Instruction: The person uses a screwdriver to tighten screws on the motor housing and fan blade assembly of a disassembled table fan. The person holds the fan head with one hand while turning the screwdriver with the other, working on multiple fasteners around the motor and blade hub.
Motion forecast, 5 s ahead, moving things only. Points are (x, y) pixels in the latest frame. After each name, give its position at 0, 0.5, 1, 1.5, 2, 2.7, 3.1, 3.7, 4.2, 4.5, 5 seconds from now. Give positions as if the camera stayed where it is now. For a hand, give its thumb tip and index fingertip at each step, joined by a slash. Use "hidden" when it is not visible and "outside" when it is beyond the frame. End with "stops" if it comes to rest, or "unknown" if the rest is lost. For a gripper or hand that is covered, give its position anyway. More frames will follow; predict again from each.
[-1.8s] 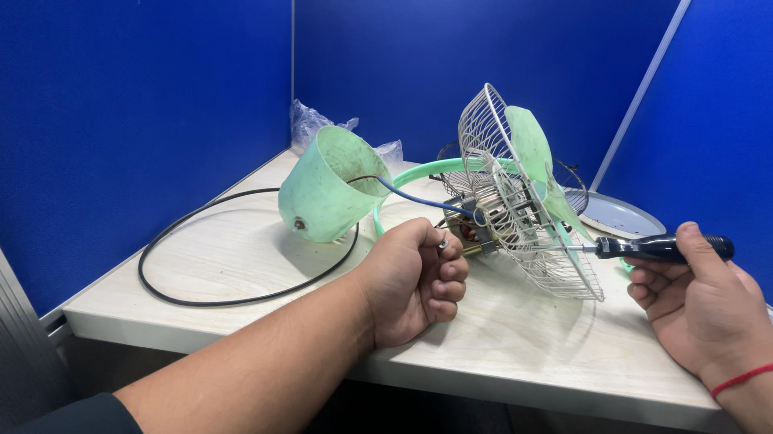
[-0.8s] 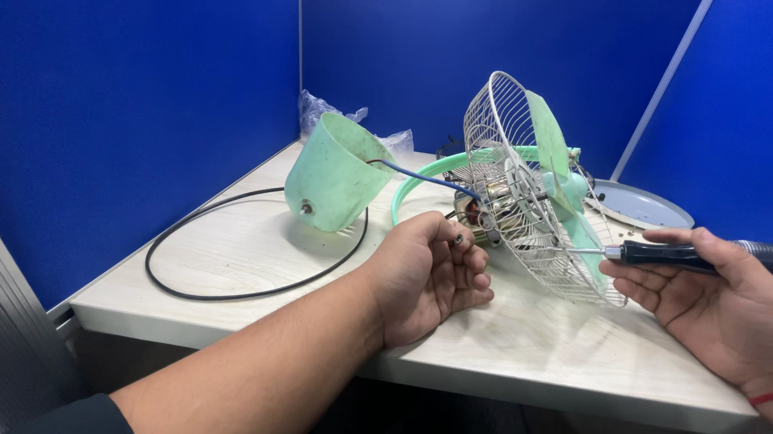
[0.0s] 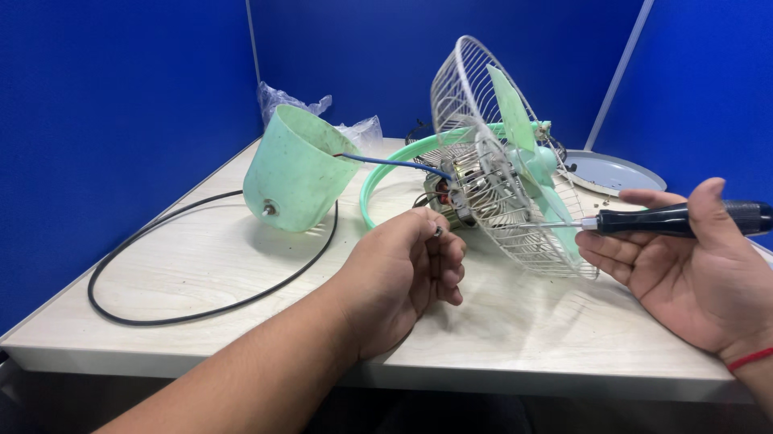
black-handled screwdriver: (643, 222) (632, 231) (650, 225) (629, 217) (621, 202) (664, 201) (611, 262) (577, 279) (567, 282) stops
fan head with wire guard, blades and motor: (505, 166) (493, 181) (508, 171) (505, 169) (487, 161) (476, 167) (477, 159) (474, 172) stops
green cup-shaped motor cover: (298, 168) (298, 168) (298, 168) (298, 168) (298, 168) (298, 168) (298, 168) (298, 168) (298, 168) (311, 160) (316, 148)
black power cord: (94, 287) (94, 287) (94, 287) (94, 287) (94, 287) (94, 287) (94, 287) (94, 287) (144, 247) (222, 206) (238, 189)
small metal nut: (438, 230) hidden hidden hidden hidden hidden (542, 250) (338, 282) hidden hidden hidden
left hand: (436, 222)/(448, 229) (582, 320)/(596, 294) (563, 313)/(556, 305) (567, 310)/(560, 302) (552, 306)/(542, 294) (540, 295)/(528, 284) (531, 257)/(528, 259) (332, 281)/(332, 285) (196, 276)/(180, 285) (220, 200)/(212, 202) (228, 184)/(221, 191)
right hand: (719, 182)/(623, 203) (692, 185)/(610, 218) (739, 180)/(641, 213) (638, 180)/(589, 201) (599, 164)/(559, 185) (684, 174)/(629, 187) (588, 235)/(609, 242) (576, 242)/(599, 238) (582, 253)/(598, 239) (566, 266)/(563, 259) (564, 262)/(562, 266)

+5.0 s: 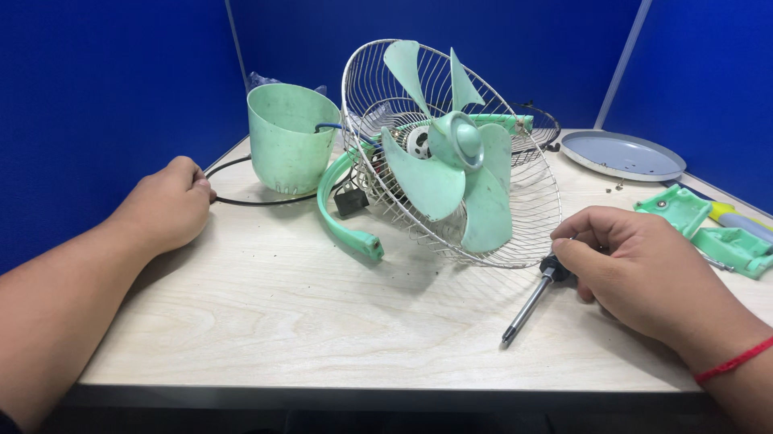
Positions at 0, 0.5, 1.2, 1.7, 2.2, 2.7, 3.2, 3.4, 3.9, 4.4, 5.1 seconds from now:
fan head with wire guard, blades and motor: (441, 152) (441, 152) (441, 152) (433, 140) (443, 138) (445, 134) (443, 138) (446, 133) stops
black power cord: (213, 183) (178, 189) stops
left hand: (202, 179)/(200, 187) (127, 263)/(119, 272) (128, 274)/(126, 274) (203, 243)/(197, 209) (397, 191)/(387, 179) (413, 178)/(407, 182) (402, 186)/(401, 175) (377, 161)/(370, 155) (385, 157)/(405, 166) (421, 186)/(414, 173) (413, 169)/(408, 166)
right hand: (555, 245)/(554, 248) (555, 243)/(556, 248) (559, 238)/(559, 246) (497, 263)/(499, 254) (523, 229)/(532, 239) (521, 227)/(528, 236) (519, 229)/(526, 239) (519, 226)/(528, 238) stops

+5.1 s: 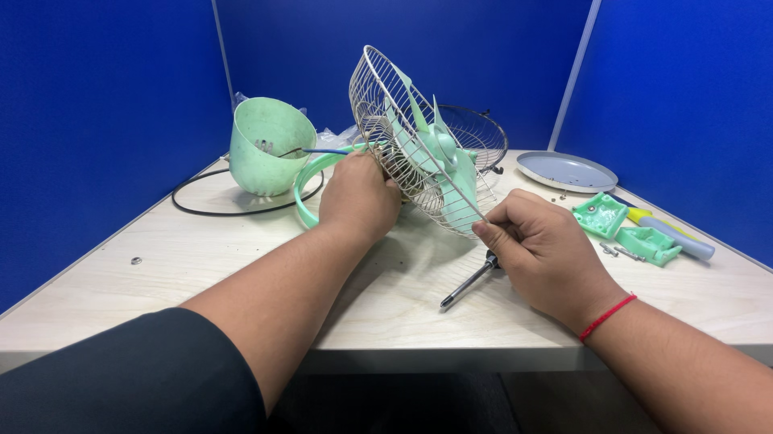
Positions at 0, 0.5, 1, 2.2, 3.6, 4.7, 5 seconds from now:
black-handled screwdriver: (492, 260) (492, 260) (492, 260) (492, 260) hidden (445, 51) (443, 28)
fan head with wire guard, blades and motor: (419, 152) (416, 154) (422, 154) (422, 155) (426, 163) (428, 165) (425, 169)
brass bolt: hidden hidden (154, 248) (120, 249) stops
left hand: (389, 183)/(385, 181) (266, 202)/(259, 202) (143, 246)/(141, 248) (175, 258)/(158, 227) (373, 123)/(343, 107) (364, 131)/(355, 117) (358, 136)/(349, 120)
right hand: (476, 229)/(485, 239) (480, 232)/(488, 239) (484, 233)/(490, 241) (518, 230)/(509, 216) unknown

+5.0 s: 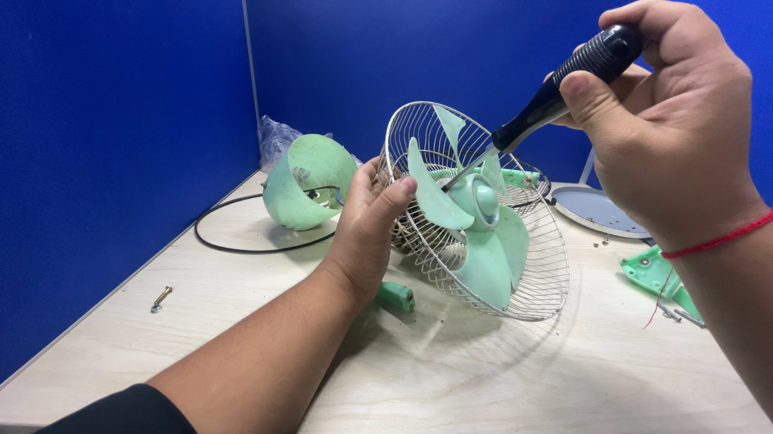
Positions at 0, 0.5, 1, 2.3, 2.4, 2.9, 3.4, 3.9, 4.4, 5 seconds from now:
black-handled screwdriver: (539, 108) (542, 98) (550, 100) (542, 122) (547, 121) (552, 130) (547, 161) (558, 120) (565, 141) (571, 145)
left hand: (408, 182)/(392, 158) (410, 184)/(397, 160) (408, 187)/(392, 161) (438, 259)/(429, 188) (442, 255)/(430, 194) (442, 245)/(435, 186) (450, 252)/(438, 180) (446, 243)/(431, 184) (447, 258)/(453, 199) (440, 265)/(452, 197)
right hand: (572, 74)/(603, 26) (565, 72)/(609, 23) (591, 55)/(603, 49) (591, 90)/(592, 111) (597, 90)/(598, 124) (632, 84)/(610, 120) (637, 109)/(593, 143) (663, 100)/(611, 129) (662, 88)/(608, 137) (681, 113)/(635, 148)

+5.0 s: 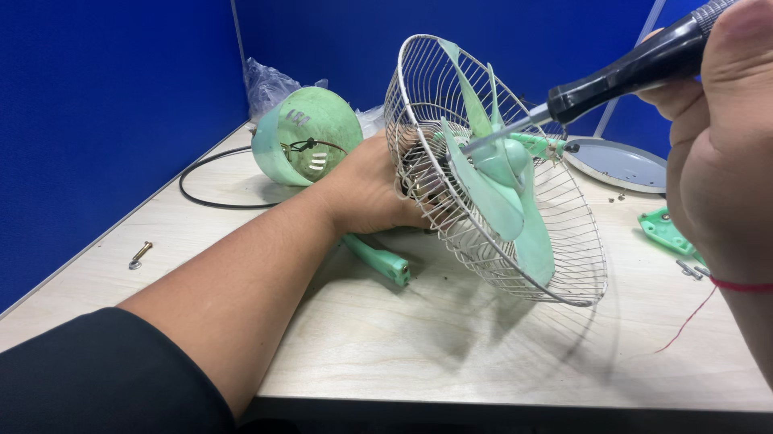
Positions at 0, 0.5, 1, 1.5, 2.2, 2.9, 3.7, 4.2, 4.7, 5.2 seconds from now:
black-handled screwdriver: (601, 87) (586, 92) (582, 83) (557, 96) (550, 112) (551, 90) (534, 77) (531, 71) (538, 69) (545, 85)
left hand: (442, 224)/(457, 150) (449, 222)/(458, 157) (444, 214)/(452, 153) (448, 211)/(450, 144) (454, 201)/(455, 162) (453, 204)/(451, 151) (442, 208)/(444, 140) (438, 210)/(443, 153) (450, 218)/(454, 152) (450, 211)/(455, 157)
right hand: (744, 43)/(676, 90) (724, 45)/(662, 90) (717, 35)/(646, 87) (617, 64)/(602, 88) (619, 89)/(592, 98) (638, 37)/(609, 65) (618, 14)/(597, 62) outside/(638, 52) (602, 5)/(605, 42) (611, 5)/(597, 51)

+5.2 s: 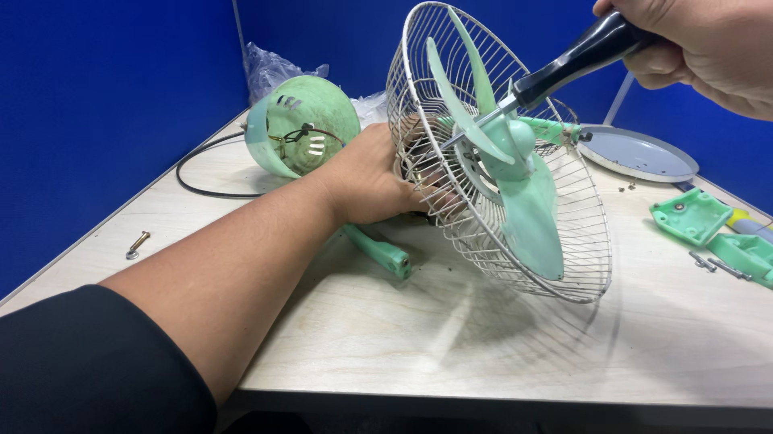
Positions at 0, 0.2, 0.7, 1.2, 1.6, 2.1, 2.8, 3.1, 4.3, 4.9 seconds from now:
black-handled screwdriver: (553, 75) (547, 73) (557, 77) (555, 81) (552, 60) (565, 66) (559, 68) (562, 72) (566, 67) (569, 69)
fan head with wire guard, blades and motor: (493, 154) (489, 158) (498, 158) (493, 158) (500, 161) (504, 166) (505, 169) (504, 172) (507, 167) (508, 167)
left hand: (453, 204)/(459, 150) (450, 201)/(458, 147) (453, 204)/(462, 148) (453, 203)/(464, 151) (453, 209)/(461, 158) (450, 214)/(461, 146) (453, 217)/(452, 163) (455, 220)/(456, 159) (454, 214)/(453, 165) (457, 213)/(457, 162)
right hand: outside/(608, 38) (614, 12)/(607, 46) (614, 40)/(600, 49) (599, 22)/(602, 52) (613, 7)/(613, 25) outside/(618, 8) (631, 3)/(612, 21) outside/(610, 17) (635, 31)/(622, 38) (659, 5)/(628, 14)

